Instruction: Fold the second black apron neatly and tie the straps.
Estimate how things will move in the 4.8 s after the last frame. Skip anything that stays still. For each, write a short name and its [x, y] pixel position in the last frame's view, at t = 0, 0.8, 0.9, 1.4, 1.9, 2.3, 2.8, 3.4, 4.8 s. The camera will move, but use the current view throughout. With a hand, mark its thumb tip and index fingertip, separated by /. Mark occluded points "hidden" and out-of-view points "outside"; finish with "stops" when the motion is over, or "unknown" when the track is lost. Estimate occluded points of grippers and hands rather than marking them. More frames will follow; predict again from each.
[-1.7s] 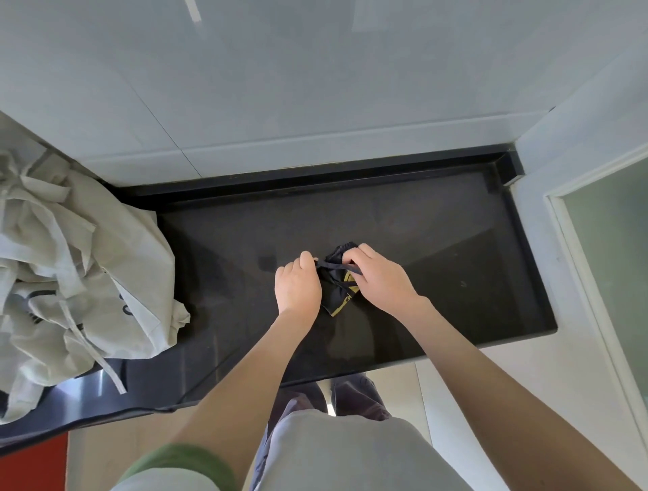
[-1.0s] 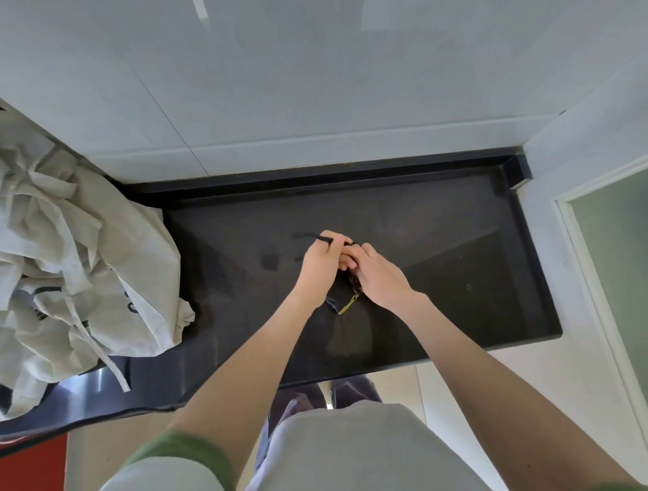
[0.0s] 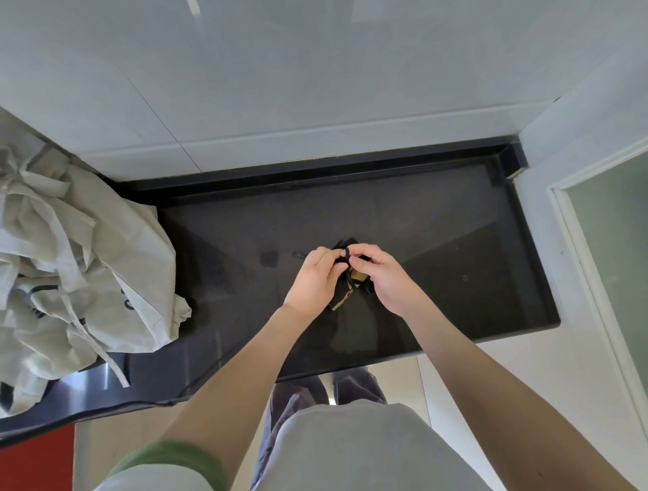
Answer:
black apron with gold print: [349, 281] [343, 286] [346, 283] [352, 276] [341, 291] [342, 290] [341, 288] [343, 285] [348, 253]
left hand: [342, 263]/[341, 253] [348, 260]/[353, 272] [344, 257]/[347, 272] [345, 253]/[356, 265] [356, 252]/[361, 269] [351, 259]/[363, 249] [340, 261]/[354, 259] [339, 255]/[353, 264] [341, 272]/[347, 263]
right hand: [351, 259]/[341, 252] [345, 275]/[352, 263] [347, 279]/[359, 262] [384, 271]/[379, 287] [351, 267]/[339, 261] [350, 262]/[348, 257] [352, 263]/[350, 265] [355, 268]/[349, 274] [352, 267]/[345, 277]

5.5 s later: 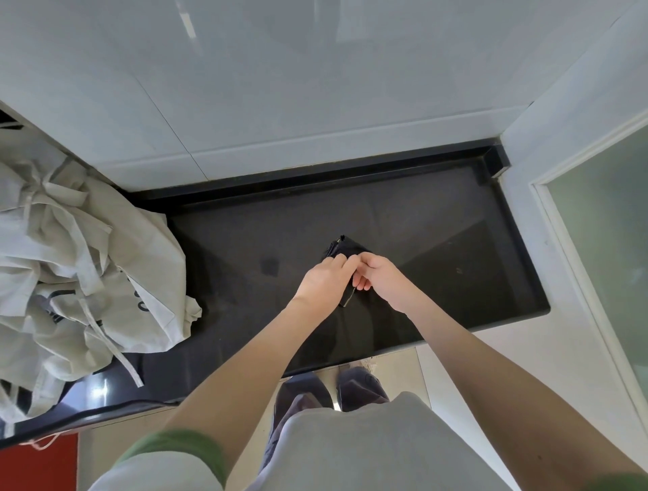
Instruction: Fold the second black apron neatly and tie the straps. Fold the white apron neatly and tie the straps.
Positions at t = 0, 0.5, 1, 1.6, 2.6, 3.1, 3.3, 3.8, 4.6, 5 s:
black apron with gold print: [346, 253] [350, 253] [345, 269] [343, 265] [370, 230] [354, 73] outside hidden hidden hidden
left hand: [344, 272]/[353, 251] [343, 299]/[350, 269] [345, 255]/[335, 251] [325, 262]/[322, 264] [366, 223]/[370, 224] [337, 68]/[349, 99] outside/[385, 36] unknown
right hand: [359, 262]/[350, 274] [353, 263]/[351, 274] [352, 261]/[351, 269] [368, 252]/[361, 257] [370, 174]/[361, 194] [400, 104]/[396, 97] outside unknown

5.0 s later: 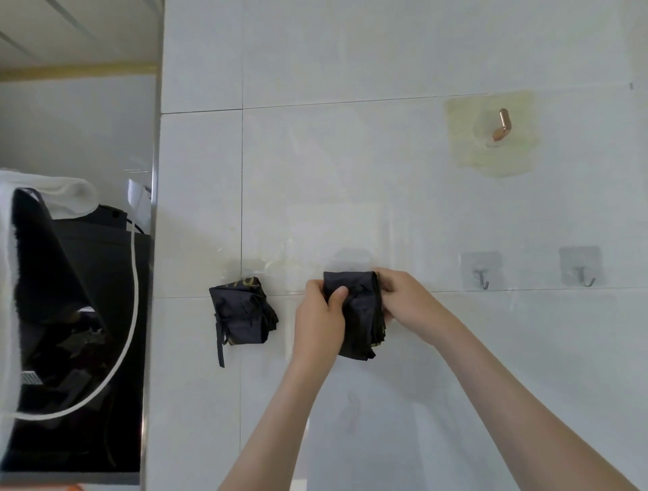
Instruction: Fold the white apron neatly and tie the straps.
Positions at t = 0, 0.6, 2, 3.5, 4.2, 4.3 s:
black apron with gold print: [356, 313] [355, 337] [355, 337] [355, 337] hidden hidden
left hand: [337, 283]/[336, 289] outside/[289, 484] outside unknown
right hand: [367, 289]/[352, 291] outside outside unknown

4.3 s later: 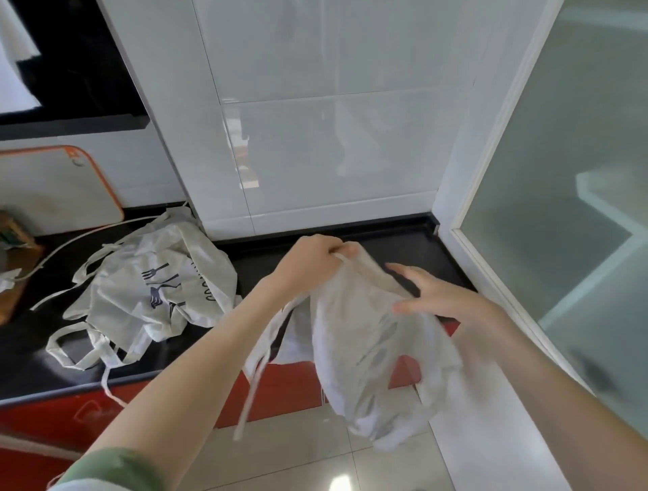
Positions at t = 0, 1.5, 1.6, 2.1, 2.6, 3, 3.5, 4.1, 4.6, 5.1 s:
white apron with gray utensil print: [370, 339] [338, 365] [339, 359] [348, 322] [337, 339] [340, 334] [351, 334] [314, 339] [324, 356] [350, 333]
left hand: [344, 249]/[335, 267] [328, 308]/[322, 298] [307, 309]/[314, 299] [262, 284]/[269, 287] [299, 302]/[272, 302] [288, 292]/[287, 292] [334, 267]/[339, 271] [259, 257]/[258, 286] [285, 300]/[289, 272] [311, 263]/[320, 270]
right hand: [389, 307]/[384, 266] [412, 317]/[394, 309] [429, 308]/[411, 303] [439, 276]/[428, 268] [459, 316]/[444, 317] [382, 274]/[383, 289] [391, 285]/[390, 271] [434, 302]/[424, 306] [385, 230]/[361, 246] [370, 294]/[374, 290]

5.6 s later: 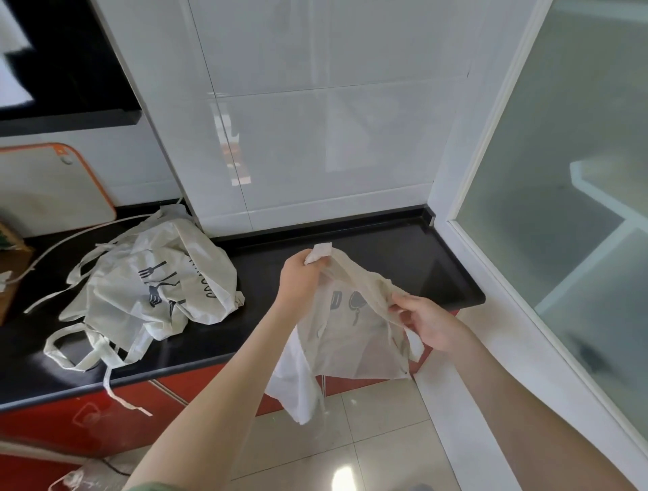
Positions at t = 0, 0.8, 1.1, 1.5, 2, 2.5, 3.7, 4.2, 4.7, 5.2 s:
white apron with gray utensil print: [349, 329] [352, 343] [362, 327] [340, 318] [324, 308] [312, 323] [327, 323] [297, 354] [317, 335] [340, 323]
left hand: [319, 258]/[332, 257] [362, 304]/[348, 242] [332, 256]/[339, 252] [343, 232]/[365, 217] [305, 222]/[306, 206] [229, 257]/[234, 255] [318, 257]/[327, 250] [315, 241]/[316, 247] [315, 263]/[307, 267] [260, 289]/[264, 284]
right hand: [392, 294]/[384, 306] [364, 256]/[356, 267] [393, 250]/[380, 253] [365, 314]/[356, 343] [354, 295]/[322, 325] [380, 285]/[386, 277] [322, 279]/[343, 236] [301, 309]/[330, 273] [354, 292]/[347, 297] [420, 261]/[406, 242]

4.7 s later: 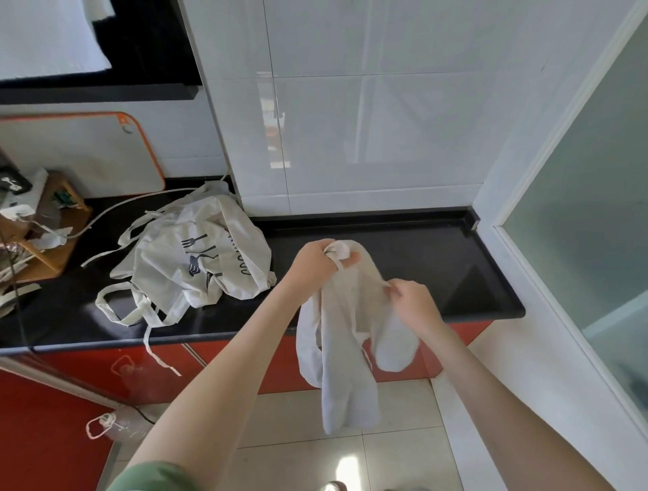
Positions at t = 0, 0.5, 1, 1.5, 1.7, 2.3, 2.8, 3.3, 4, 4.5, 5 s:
white apron with gray utensil print: [349, 324] [374, 316] [365, 303] [353, 302] [354, 287] [374, 252] [366, 283] [370, 278] [373, 261] [368, 250] [354, 265]
left hand: [357, 253]/[349, 256] [298, 271]/[303, 268] [254, 255]/[265, 242] [255, 257]/[263, 246] [267, 239]/[276, 233] [300, 204]/[303, 202] [334, 261]/[308, 240] [332, 258]/[316, 237] [293, 249]/[289, 253] [304, 251]/[290, 251] [244, 244]/[248, 255]
right hand: [391, 287]/[383, 291] [467, 264]/[453, 242] [473, 241]/[458, 223] [443, 244]/[437, 248] [446, 224]/[439, 227] [416, 187]/[413, 178] [395, 265]/[404, 238] [390, 249]/[393, 235] [296, 270]/[309, 274] [287, 233]/[281, 238] [270, 206]/[264, 199]

